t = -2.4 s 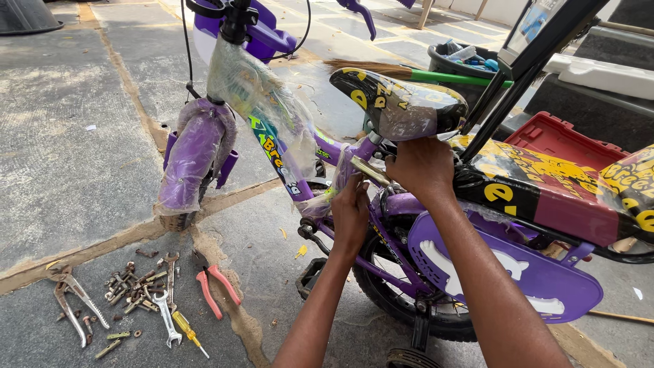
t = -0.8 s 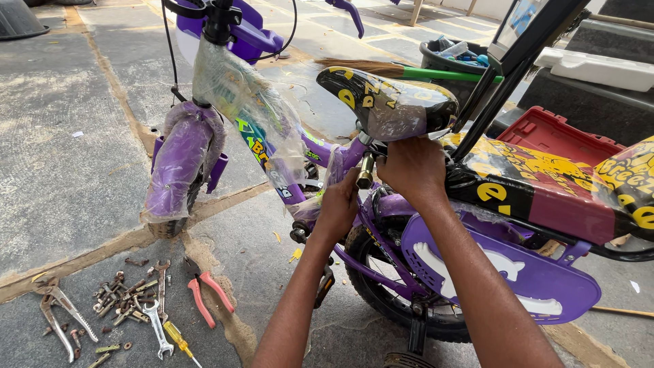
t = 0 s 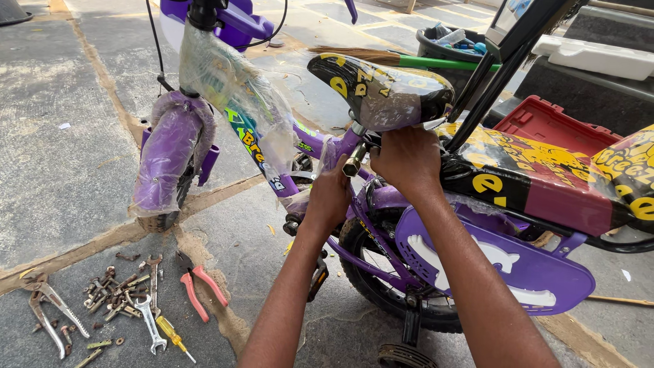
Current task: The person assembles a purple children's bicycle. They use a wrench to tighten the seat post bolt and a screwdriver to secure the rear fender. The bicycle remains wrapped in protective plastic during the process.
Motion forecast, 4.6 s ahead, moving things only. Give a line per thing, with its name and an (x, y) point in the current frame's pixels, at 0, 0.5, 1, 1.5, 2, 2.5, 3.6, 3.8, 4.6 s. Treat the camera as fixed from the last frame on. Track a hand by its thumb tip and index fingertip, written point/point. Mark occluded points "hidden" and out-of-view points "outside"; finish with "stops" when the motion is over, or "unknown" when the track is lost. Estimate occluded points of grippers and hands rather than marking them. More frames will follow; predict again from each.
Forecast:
metal T-handle socket wrench: (355, 160) (355, 161) (354, 158) (350, 158) (351, 157) (332, 120) (344, 156) (348, 157) (346, 170)
left hand: (346, 177)/(344, 151) (336, 172)/(338, 156) (330, 173)/(340, 145) (329, 170)/(340, 140) (323, 166)/(343, 139) (311, 146)/(310, 129) (349, 163)/(345, 154) (349, 165)/(350, 160) (339, 181)/(340, 179)

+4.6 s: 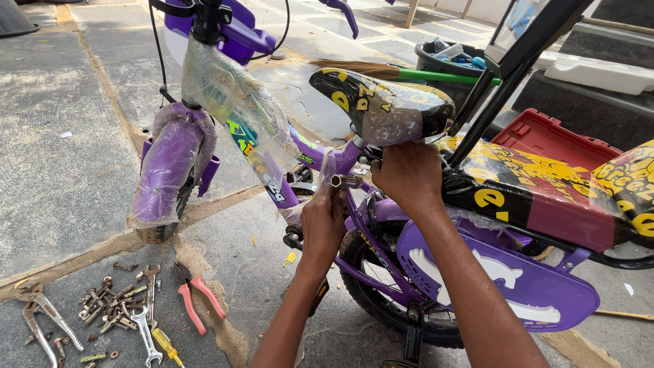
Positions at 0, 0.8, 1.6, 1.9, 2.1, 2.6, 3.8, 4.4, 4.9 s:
metal T-handle socket wrench: (346, 181) (355, 172) (356, 171) (360, 172) (360, 173) (356, 170) (356, 171) (360, 175) (358, 189)
left hand: (340, 192)/(341, 190) (353, 184)/(363, 186) (345, 184)/(349, 167) (347, 185)/(347, 183) (348, 187)/(347, 183) (343, 184)/(341, 176) (323, 178)/(341, 150) (319, 177)/(333, 141) (325, 157)/(329, 151)
right hand: (380, 162)/(397, 164) (379, 161)/(396, 163) (380, 162)/(396, 161) (380, 160)/(396, 161) (380, 161)/(396, 161) (380, 161)/(395, 162) (378, 168)/(398, 161) (370, 168)/(392, 158) (372, 167)/(386, 156)

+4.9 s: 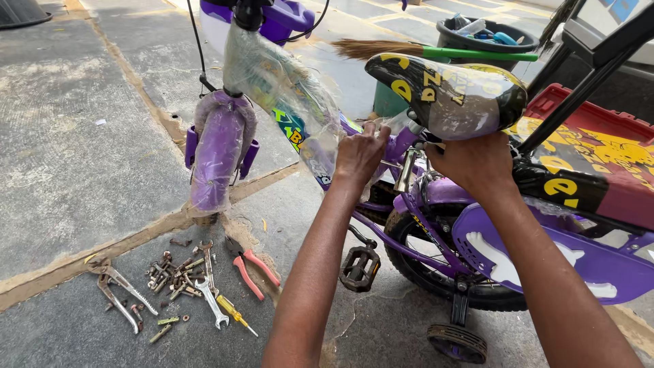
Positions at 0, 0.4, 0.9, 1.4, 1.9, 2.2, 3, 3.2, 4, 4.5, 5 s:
metal T-handle socket wrench: (406, 171) (402, 171) (405, 163) (415, 163) (415, 156) (413, 154) (416, 154) (417, 153) (407, 158) (413, 158) (412, 155)
left hand: (373, 140)/(377, 134) (376, 139)/(378, 130) (364, 159)/(377, 132) (365, 158)/(381, 127) (367, 157)/(385, 124) (367, 160)/(384, 126) (369, 163)/(383, 130) (378, 169)/(386, 137) (381, 178)/(388, 167) (385, 179)/(394, 165) (384, 169)/(389, 162)
right hand: (430, 150)/(444, 138) (430, 144)/(440, 131) (426, 148)/(444, 134) (430, 163)/(445, 130) (421, 176)/(424, 147) (418, 178)/(409, 158) (425, 170)/(415, 153) (427, 170)/(416, 153) (422, 167)/(409, 149) (442, 154)/(430, 127) (424, 170)/(421, 134)

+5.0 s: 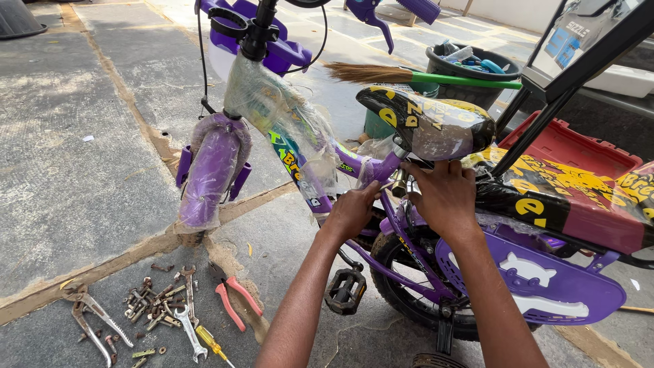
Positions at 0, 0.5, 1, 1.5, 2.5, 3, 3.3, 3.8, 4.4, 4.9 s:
left hand: (372, 196)/(378, 189) (364, 193)/(373, 185) (362, 195)/(374, 177) (359, 197)/(376, 173) (363, 196)/(372, 177) (371, 199)/(384, 185) (372, 198)/(383, 185) (362, 197)/(373, 182) (361, 195)/(377, 179) (349, 195)/(374, 161)
right hand: (410, 200)/(407, 165) (417, 188)/(407, 163) (420, 185)/(406, 163) (415, 192)/(419, 165) (386, 200)/(412, 173) (387, 206)/(413, 171) (386, 206)/(421, 157) (390, 207)/(417, 165) (392, 209)/(415, 174) (394, 214)/(411, 176)

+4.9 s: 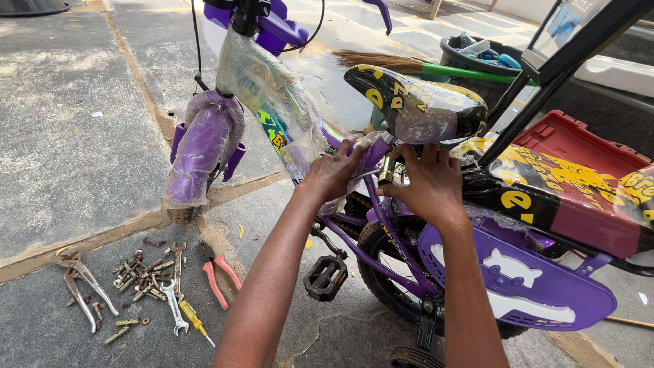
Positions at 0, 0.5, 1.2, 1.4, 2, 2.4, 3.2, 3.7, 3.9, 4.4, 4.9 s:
metal T-handle socket wrench: (386, 171) (388, 172) (389, 167) (387, 165) (385, 166) (385, 166) (386, 167) (383, 183) (391, 194) (385, 189) (393, 174)
left hand: (337, 176)/(364, 143) (344, 155)/(367, 141) (366, 176)/(364, 148) (363, 175)/(369, 156) (358, 179)/(359, 168) (355, 176)/(361, 162) (353, 184)/(360, 168) (353, 194)/(354, 186) (360, 194)/(360, 184) (352, 190)/(360, 186) (369, 183)/(373, 172)
right hand: (377, 196)/(397, 157) (376, 196)/(402, 152) (374, 188)/(405, 152) (374, 181)/(404, 152) (374, 182)/(405, 155) (374, 180)/(410, 160) (376, 185)/(416, 137) (412, 173)/(420, 144) (417, 167)/(419, 143) (420, 170)/(420, 142) (420, 175)/(420, 144)

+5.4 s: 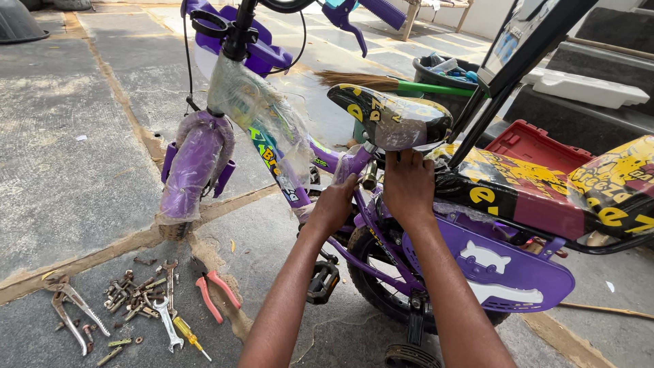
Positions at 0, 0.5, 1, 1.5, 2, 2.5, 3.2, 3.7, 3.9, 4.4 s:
metal T-handle socket wrench: (370, 175) (371, 174) (372, 172) (372, 170) (372, 170) (373, 169) (379, 211) (364, 185) (367, 179) (374, 177)
left hand: (350, 188)/(354, 176) (344, 186)/(347, 176) (341, 182)/(352, 161) (343, 187)/(354, 163) (338, 176)/(350, 145) (342, 157)/(348, 148) (338, 204)/(341, 197) (346, 199)/(344, 193) (348, 190)/(351, 184) (359, 187)/(360, 181)
right hand: (397, 175)/(395, 149) (387, 180)/(396, 149) (391, 174)/(398, 150) (359, 177)/(387, 142) (359, 185)/(392, 141) (358, 181)/(393, 145) (360, 187)/(390, 150) (387, 188)/(384, 178) (380, 193)/(389, 180) (381, 193)/(389, 183)

